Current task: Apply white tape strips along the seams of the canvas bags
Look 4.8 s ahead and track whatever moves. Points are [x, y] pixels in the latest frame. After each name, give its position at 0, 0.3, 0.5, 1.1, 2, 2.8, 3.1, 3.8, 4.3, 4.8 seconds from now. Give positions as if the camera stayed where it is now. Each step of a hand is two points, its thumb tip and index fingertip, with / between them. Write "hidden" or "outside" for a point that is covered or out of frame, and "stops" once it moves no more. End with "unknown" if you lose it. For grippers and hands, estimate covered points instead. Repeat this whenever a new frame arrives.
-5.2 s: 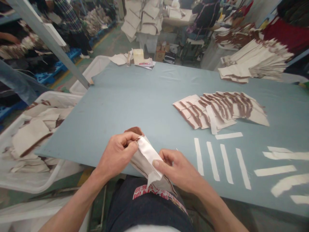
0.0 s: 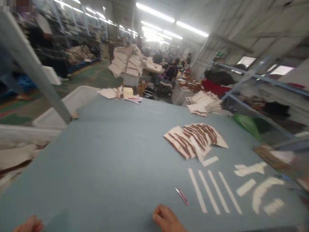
cream canvas bag with brown lining: [177, 140] [177, 140] [177, 140] [179, 135] [150, 159] [150, 206] [153, 228] outside outside outside
right hand: [154, 215]/[155, 216] [173, 209]/[171, 210] [180, 201]/[178, 202] [196, 175]/[195, 178] [180, 160]/[180, 161] [164, 203]/[158, 203] [159, 231]/[157, 223] outside outside outside

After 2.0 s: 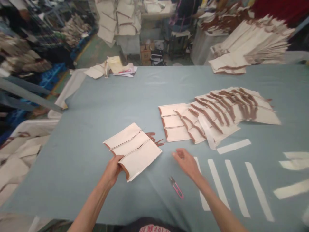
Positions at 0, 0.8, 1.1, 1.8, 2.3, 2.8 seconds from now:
cream canvas bag with brown lining: [133, 150] outside outside hidden hidden hidden
left hand: [123, 152]/[124, 153] outside outside outside outside outside
right hand: [172, 152]/[174, 151] outside outside unknown

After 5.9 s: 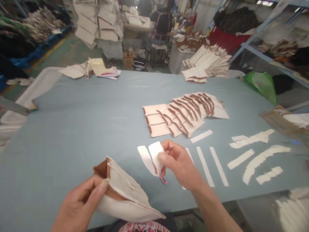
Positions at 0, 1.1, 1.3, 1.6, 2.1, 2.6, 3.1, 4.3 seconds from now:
cream canvas bag with brown lining: [123, 192] outside outside outside outside outside outside outside
white tape strip: [154, 158] outside outside outside outside outside outside outside
right hand: [153, 154]/[161, 159] outside outside outside outside outside outside outside

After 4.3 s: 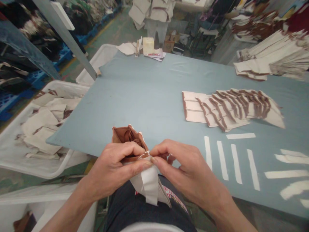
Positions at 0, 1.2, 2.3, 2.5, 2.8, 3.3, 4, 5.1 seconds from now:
cream canvas bag with brown lining: [139, 164] [140, 171] [143, 167] [143, 165] stops
white tape strip: [151, 182] [150, 185] [152, 177] [153, 173] [151, 171] [151, 170] [149, 171] [150, 173]
left hand: [149, 159]/[143, 169] [148, 166]/[143, 174] [145, 159]/[151, 158] [145, 156]/[151, 156] [142, 153]/[149, 154] [144, 153]/[148, 155] [149, 152]/[144, 156] [147, 150]/[147, 156]
right hand: [155, 156]/[151, 163] [155, 162]/[155, 170] [158, 163]/[161, 170] [156, 151]/[161, 159] [155, 151]/[157, 159] [154, 150]/[157, 156] [152, 151]/[155, 157] [155, 152]/[157, 157]

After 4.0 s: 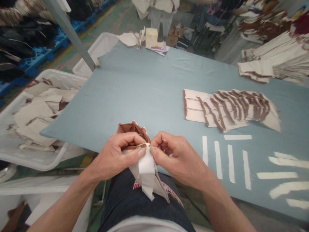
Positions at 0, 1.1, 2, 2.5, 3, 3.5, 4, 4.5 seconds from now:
cream canvas bag with brown lining: [141, 162] [142, 162] [137, 164] [133, 163] [143, 159] [147, 163] [145, 171] [150, 181]
white tape strip: [147, 171] [148, 174] [146, 173] [143, 170] [148, 155] [151, 156] [154, 169] [165, 191]
left hand: [149, 151]/[143, 155] [146, 149]/[146, 155] [145, 153]/[140, 158] [136, 144]/[127, 157] [137, 144]/[131, 156] [132, 147]/[126, 161] [129, 142]/[127, 152] [149, 153]/[146, 165]
right hand: [152, 150]/[155, 156] [154, 151]/[157, 157] [145, 164]/[146, 165] [162, 165]/[159, 168] [153, 160]/[159, 152] [175, 162]/[163, 151] [187, 187]/[178, 176] [191, 191]/[193, 174]

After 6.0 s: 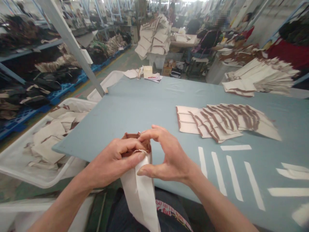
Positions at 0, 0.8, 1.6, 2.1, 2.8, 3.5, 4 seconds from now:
cream canvas bag with brown lining: [139, 180] [141, 185] [147, 181] [148, 178] [148, 175] [159, 176] [154, 177]
white tape strip: [147, 192] [146, 202] [149, 196] [154, 195] [149, 192] [157, 188] [152, 185]
left hand: [143, 154]/[144, 164] [140, 161]/[141, 168] [140, 165]/[154, 163] [139, 157]/[144, 162] [147, 149]/[136, 165] [168, 149]/[141, 161] [158, 150]/[136, 159]
right hand: [132, 172]/[139, 144] [143, 167]/[154, 168] [148, 162]/[152, 165] [157, 160]/[158, 166] [156, 157]/[156, 164] [158, 158]/[168, 163] [154, 151]/[161, 162]

